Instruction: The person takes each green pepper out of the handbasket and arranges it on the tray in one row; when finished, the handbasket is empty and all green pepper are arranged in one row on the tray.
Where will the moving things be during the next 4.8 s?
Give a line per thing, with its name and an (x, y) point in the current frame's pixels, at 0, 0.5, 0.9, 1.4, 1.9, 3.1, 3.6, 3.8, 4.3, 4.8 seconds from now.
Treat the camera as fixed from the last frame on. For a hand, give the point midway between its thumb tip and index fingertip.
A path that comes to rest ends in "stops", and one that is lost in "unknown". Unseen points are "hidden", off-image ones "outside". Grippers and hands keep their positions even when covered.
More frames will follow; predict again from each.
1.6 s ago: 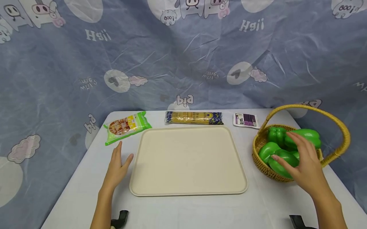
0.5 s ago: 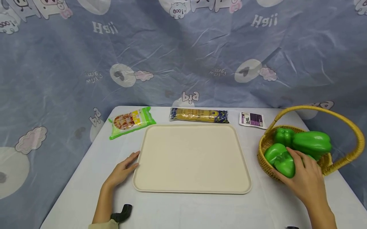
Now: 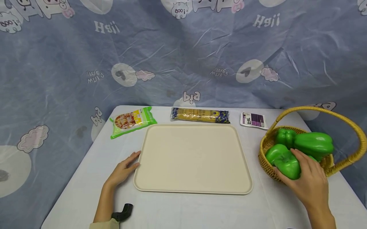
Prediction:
green bell pepper: (288, 165) (265, 154) (235, 140) (193, 125) (168, 123) (169, 134) (161, 133) (154, 133) (148, 136) (149, 136)
right hand: (289, 160) (268, 150) (238, 138) (196, 123) (170, 120) (172, 132) (166, 131) (159, 132) (152, 134) (153, 134)

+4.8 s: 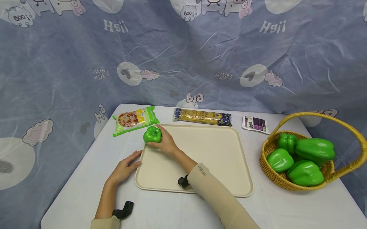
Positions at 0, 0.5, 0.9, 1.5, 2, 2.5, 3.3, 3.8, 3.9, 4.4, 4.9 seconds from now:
green bell pepper: (315, 150) (315, 150) (315, 150) (315, 150) (315, 150) (315, 150) (315, 150) (313, 147) (313, 147) (307, 146) (289, 149)
right hand: (156, 134) (155, 133) (154, 133) (156, 132) (165, 132) (222, 137) (314, 139) (317, 140) (317, 141) (311, 143) (293, 147)

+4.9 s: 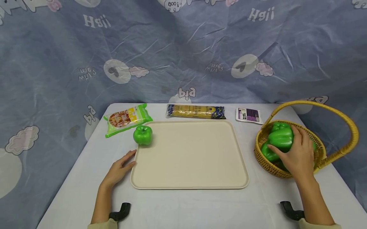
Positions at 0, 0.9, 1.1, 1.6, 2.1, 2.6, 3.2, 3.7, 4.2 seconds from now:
green bell pepper: (282, 139) (280, 140) (280, 139) (276, 137) (252, 133) (210, 127) (178, 128) (177, 133) (171, 135)
right hand: (286, 138) (290, 140) (290, 140) (285, 137) (257, 132) (213, 126) (179, 126) (178, 131) (174, 131)

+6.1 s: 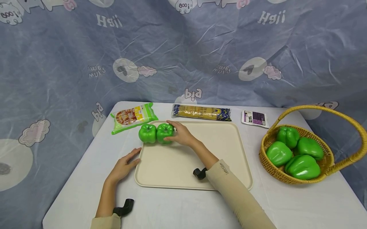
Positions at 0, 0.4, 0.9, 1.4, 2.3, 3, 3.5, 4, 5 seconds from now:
green bell pepper: (288, 137) (288, 137) (288, 137) (288, 137) (287, 135) (290, 134) (287, 137) (238, 149) (218, 157)
right hand: (169, 130) (187, 127) (234, 131) (280, 128) (294, 130) (298, 131) (294, 136) (243, 148) (220, 156)

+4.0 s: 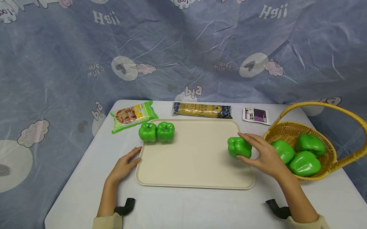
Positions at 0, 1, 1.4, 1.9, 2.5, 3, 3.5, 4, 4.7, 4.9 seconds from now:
green bell pepper: (240, 148) (219, 155) (214, 156) (211, 157) (215, 153) (213, 152) (201, 145) (189, 134) (181, 132) (181, 132)
right hand: (244, 146) (221, 155) (219, 157) (218, 157) (222, 153) (215, 151) (202, 143) (191, 132) (183, 129) (183, 129)

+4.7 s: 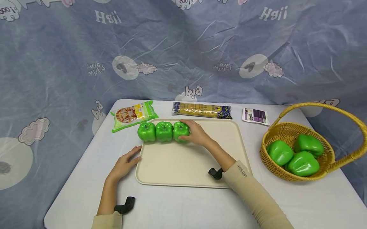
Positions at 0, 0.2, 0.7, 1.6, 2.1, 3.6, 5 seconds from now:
right hand: (183, 129) (183, 129) (186, 129) (256, 141) (283, 145) (284, 143) (283, 141)

